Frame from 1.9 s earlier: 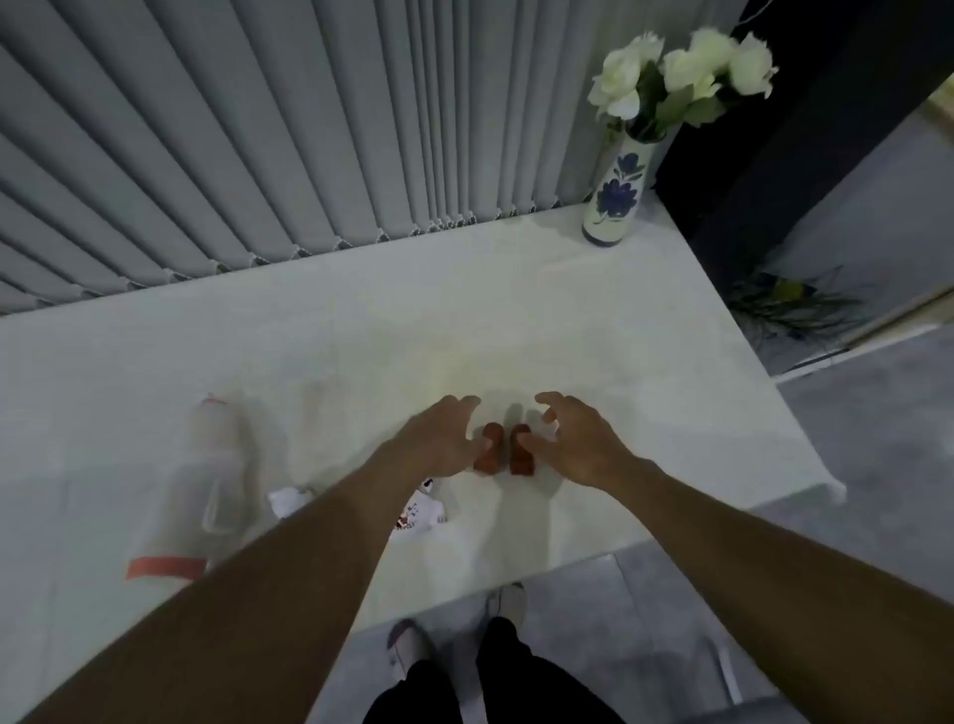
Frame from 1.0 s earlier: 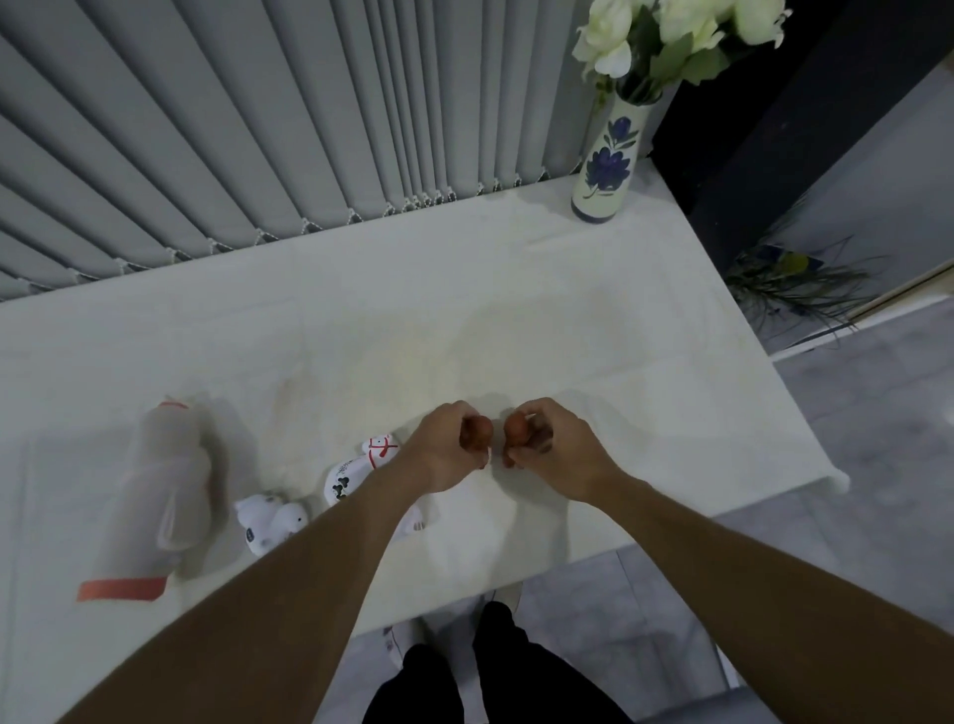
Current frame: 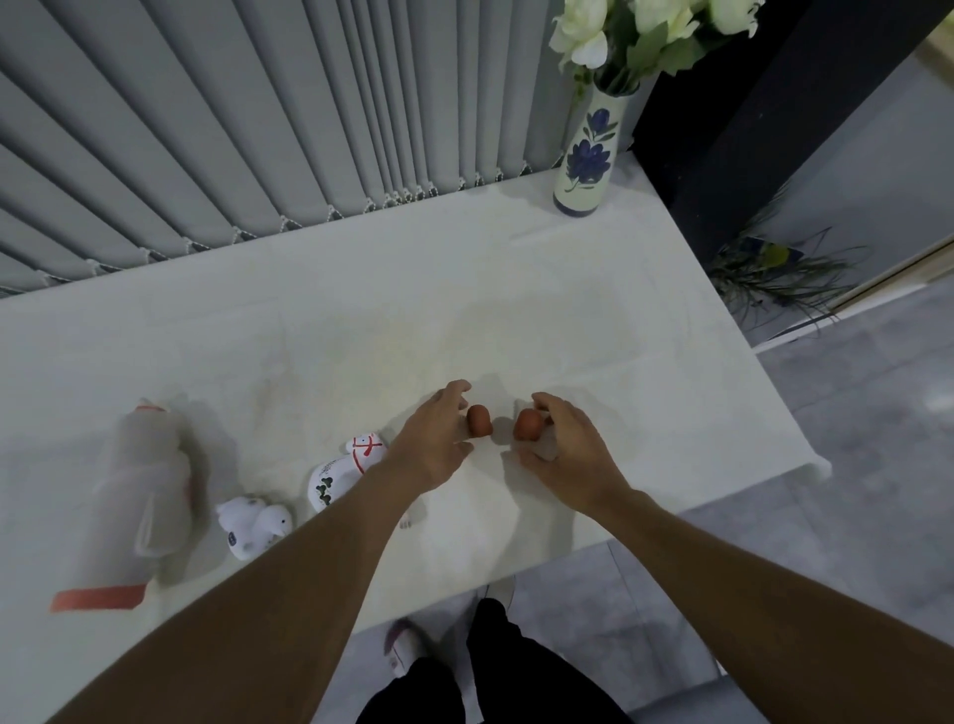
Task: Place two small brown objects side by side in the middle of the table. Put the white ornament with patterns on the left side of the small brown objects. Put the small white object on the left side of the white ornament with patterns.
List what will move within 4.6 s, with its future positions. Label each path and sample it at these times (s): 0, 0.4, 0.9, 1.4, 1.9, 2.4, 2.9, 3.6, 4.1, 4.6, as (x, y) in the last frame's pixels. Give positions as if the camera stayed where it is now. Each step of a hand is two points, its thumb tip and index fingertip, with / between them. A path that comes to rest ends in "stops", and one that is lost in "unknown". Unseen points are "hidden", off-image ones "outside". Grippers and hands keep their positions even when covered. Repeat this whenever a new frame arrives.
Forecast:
white patterned ornament: (346, 475) (346, 475) (337, 518) (347, 438) (381, 444) (397, 437) (385, 440) stops
small white figurine: (253, 527) (253, 527) (253, 527) (253, 527) (253, 527) (253, 527) (275, 515) (282, 480) (318, 465) (304, 468)
left hand: (469, 446)/(467, 388) (407, 465)/(378, 411) (380, 481)/(359, 469) (375, 423)/(336, 416) (401, 459)/(380, 432) (411, 461)/(382, 406) (299, 525)/(279, 470) (307, 507)/(287, 459) (345, 486)/(311, 447) (260, 479)/(213, 419)
right hand: (513, 449)/(531, 401) (456, 488)/(555, 425) (435, 488)/(550, 456) (436, 487)/(549, 456) (437, 486)/(549, 455) (438, 486)/(550, 454) (355, 502)/(471, 464) (359, 499)/(467, 464) (360, 498)/(466, 464) (331, 509)/(446, 465)

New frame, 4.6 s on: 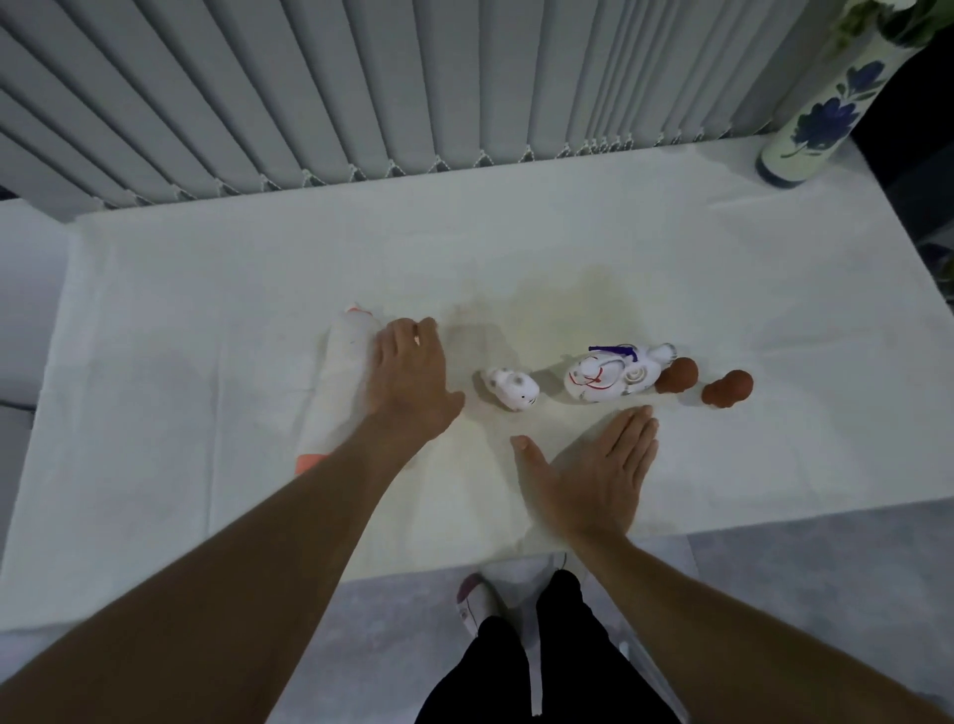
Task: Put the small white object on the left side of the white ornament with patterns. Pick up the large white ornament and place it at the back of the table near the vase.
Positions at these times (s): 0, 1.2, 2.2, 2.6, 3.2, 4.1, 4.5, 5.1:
large white doll ornament: (340, 385) (377, 319) (374, 332) (375, 323) (526, 179) (747, 101) (742, 106) (755, 103)
left hand: (462, 393)/(428, 330) (435, 362)/(339, 298) (414, 363)/(346, 326) (404, 362)/(360, 313) (546, 232)/(516, 156) (782, 126)/(747, 83) (770, 131)/(747, 83) (771, 151)/(735, 107)
right hand: (523, 435)/(638, 414) (488, 440)/(599, 419) (439, 386)/(464, 294) (407, 408)/(385, 325) (503, 283)/(531, 200) (720, 171)/(744, 130) (720, 171)/(744, 137) (738, 165)/(788, 124)

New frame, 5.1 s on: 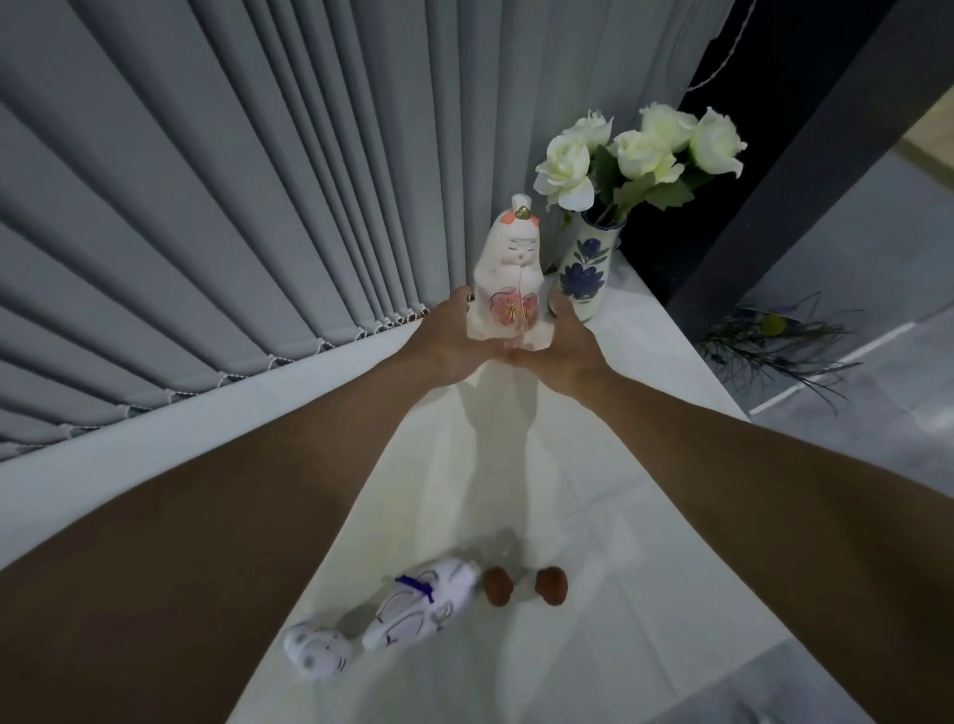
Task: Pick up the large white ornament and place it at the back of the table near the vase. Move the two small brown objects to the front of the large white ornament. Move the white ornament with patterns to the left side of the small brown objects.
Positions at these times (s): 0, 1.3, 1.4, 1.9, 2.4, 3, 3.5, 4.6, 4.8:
small brown figurine: (498, 585) (531, 472) (536, 440) (558, 347) (559, 338) stops
small brown figurine: (552, 585) (587, 487) (594, 455) (596, 342) stops
white patterned ornament: (419, 603) (419, 603) (419, 603) (419, 603) (419, 603) (419, 603) (419, 603) (496, 443) (518, 397)
left hand: (516, 343)/(482, 296) (525, 491)/(538, 484) (533, 458)/(544, 449) (540, 356)/(554, 361) (552, 360)/(563, 347) (557, 374)/(548, 345) (499, 460)/(484, 445) (501, 469)/(480, 429) (530, 422)/(506, 389)
right hand: (499, 350)/(541, 294) (591, 505)/(585, 508) (598, 474)/(589, 474) (594, 357)/(587, 355) (598, 359)/(586, 351) (580, 369)/(590, 352) (536, 454)/(572, 422) (541, 493)/(582, 448) (560, 436)/(598, 397)

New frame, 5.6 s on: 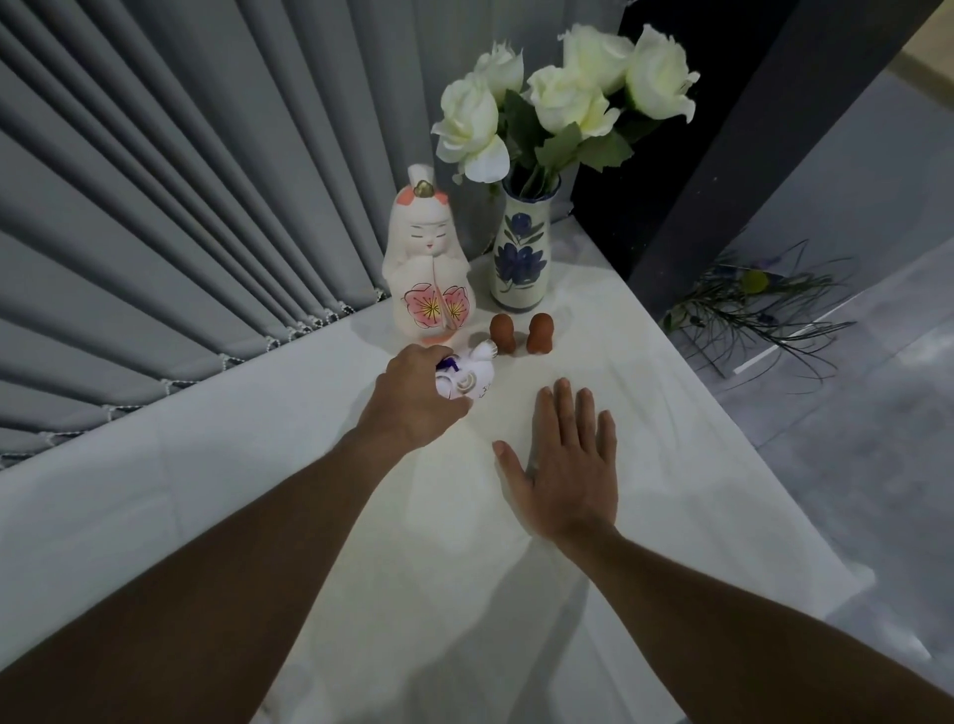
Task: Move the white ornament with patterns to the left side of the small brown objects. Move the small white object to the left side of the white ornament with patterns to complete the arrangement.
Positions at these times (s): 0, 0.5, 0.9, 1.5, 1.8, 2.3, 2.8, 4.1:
small white figurine: outside outside outside outside outside (231, 681) (249, 643) (366, 409)
left hand: (476, 399)/(455, 364) (470, 398)/(448, 360) (464, 425)/(422, 357) (277, 693)/(281, 597) outside/(245, 723) (238, 676)/(208, 670) (233, 683)/(245, 614) (360, 425)/(372, 400)
right hand: (502, 437)/(548, 387) (501, 436)/(546, 387) (503, 439)/(550, 387) (384, 580)/(429, 504) (383, 581)/(429, 506) (384, 580)/(430, 505) (383, 581)/(429, 504) (451, 470)/(503, 417)

